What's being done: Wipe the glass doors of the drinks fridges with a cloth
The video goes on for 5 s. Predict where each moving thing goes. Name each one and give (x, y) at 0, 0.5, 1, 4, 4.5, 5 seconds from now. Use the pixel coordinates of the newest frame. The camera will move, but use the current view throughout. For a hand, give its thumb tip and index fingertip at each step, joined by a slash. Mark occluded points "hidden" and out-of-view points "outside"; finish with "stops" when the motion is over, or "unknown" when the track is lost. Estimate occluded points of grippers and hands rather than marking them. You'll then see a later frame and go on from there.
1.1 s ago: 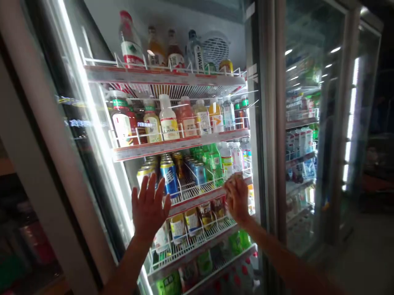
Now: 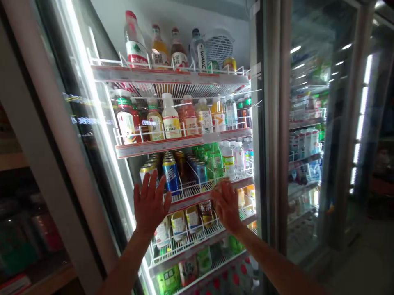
small beige cleaning cloth: (222, 188) (226, 172) (229, 160) hidden (246, 113) (221, 124)
right hand: (220, 201)/(214, 190) (222, 184)/(218, 172) (224, 173)/(219, 162) unknown

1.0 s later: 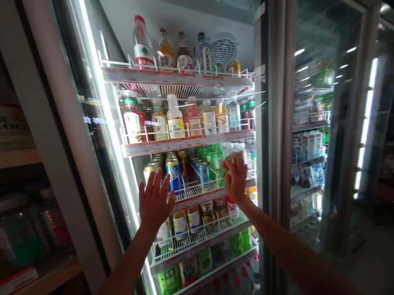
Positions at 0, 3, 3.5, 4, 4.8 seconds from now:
small beige cleaning cloth: (233, 161) hidden (250, 115) (225, 126) (198, 156)
left hand: (173, 190)/(170, 176) (158, 167)/(148, 150) stops

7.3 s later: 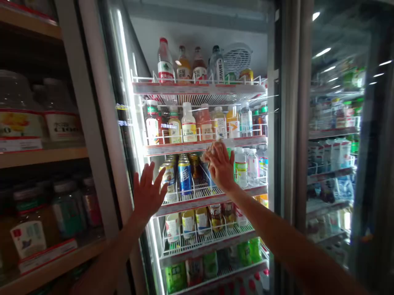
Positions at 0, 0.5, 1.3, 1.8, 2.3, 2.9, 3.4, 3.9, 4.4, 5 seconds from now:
small beige cleaning cloth: (214, 153) (207, 149) (189, 173) (198, 150) (201, 132) (204, 106) (166, 108) (178, 114) (190, 119) (155, 111)
right hand: (208, 169)/(203, 159) (205, 166)/(197, 157) (193, 181)/(181, 176) (203, 154)/(193, 147) unknown

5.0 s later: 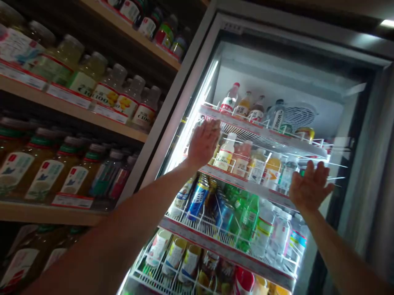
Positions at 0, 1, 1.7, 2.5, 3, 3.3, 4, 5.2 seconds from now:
small beige cleaning cloth: (210, 129) (201, 126) (218, 134) (219, 144) (214, 144) (243, 185) (208, 158) (207, 213)
left hand: (220, 144)/(226, 135) (210, 138)/(213, 127) (224, 147)/(228, 137) (226, 161)/(234, 150) (222, 163)/(229, 151) (237, 194)/(248, 187) (213, 179)/(221, 167) (201, 223)/(213, 217)
right hand: (295, 173)/(314, 160) (294, 172)/(309, 161) (294, 171)/(308, 161) (297, 177)/(309, 166) (296, 177)/(308, 166) (297, 180)/(309, 169) (286, 193)/(302, 182) (261, 202)/(272, 188)

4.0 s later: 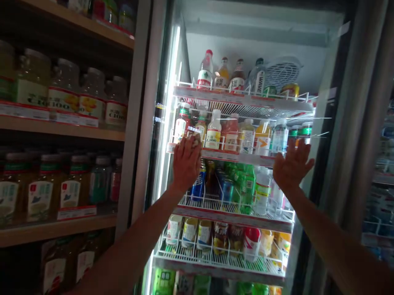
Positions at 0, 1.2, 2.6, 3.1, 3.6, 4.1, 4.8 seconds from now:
small beige cleaning cloth: (192, 142) (204, 192) (225, 201) (225, 189) (225, 172) (221, 140) (240, 126)
left hand: (202, 160)/(207, 147) (200, 202)/(210, 194) (220, 206)/(227, 200) (216, 195)/(228, 192) (216, 181)/(228, 176) (218, 157)/(229, 150) (236, 138)/(246, 131)
right hand: (274, 156)/(288, 142) (251, 170)/(260, 154) (254, 174)/(265, 158) (251, 173)/(260, 156) (251, 173)/(260, 156) (252, 176)/(258, 158) (269, 147)/(277, 131)

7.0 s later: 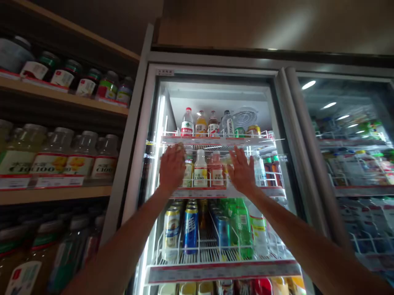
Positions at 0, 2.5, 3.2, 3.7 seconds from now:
small beige cleaning cloth: (177, 152) (233, 153) (226, 163) (217, 179)
left hand: (184, 163)/(185, 152) (175, 179)/(169, 162) (175, 180)/(169, 162) (177, 192)/(172, 173)
right hand: (230, 166)/(230, 153) (228, 161)/(228, 147) (227, 174)/(226, 160) (219, 190)/(216, 176)

